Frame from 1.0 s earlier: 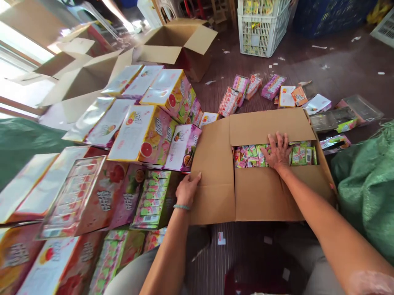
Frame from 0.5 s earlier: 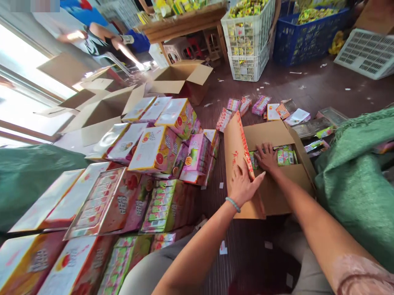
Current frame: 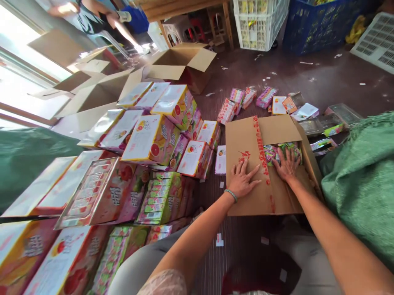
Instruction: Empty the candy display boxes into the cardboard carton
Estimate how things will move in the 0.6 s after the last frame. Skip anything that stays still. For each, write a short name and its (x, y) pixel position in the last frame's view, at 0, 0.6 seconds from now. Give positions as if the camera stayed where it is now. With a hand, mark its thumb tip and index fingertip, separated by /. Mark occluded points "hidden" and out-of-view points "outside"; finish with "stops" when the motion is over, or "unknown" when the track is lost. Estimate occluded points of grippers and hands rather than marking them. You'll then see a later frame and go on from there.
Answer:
left hand: (260, 181)/(258, 166) (216, 169)/(211, 163)
right hand: (274, 158)/(278, 149) (256, 165)/(259, 152)

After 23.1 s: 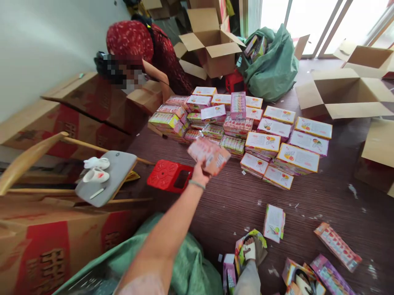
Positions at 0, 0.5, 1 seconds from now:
pink candy display box: (209, 156) (225, 103) hidden

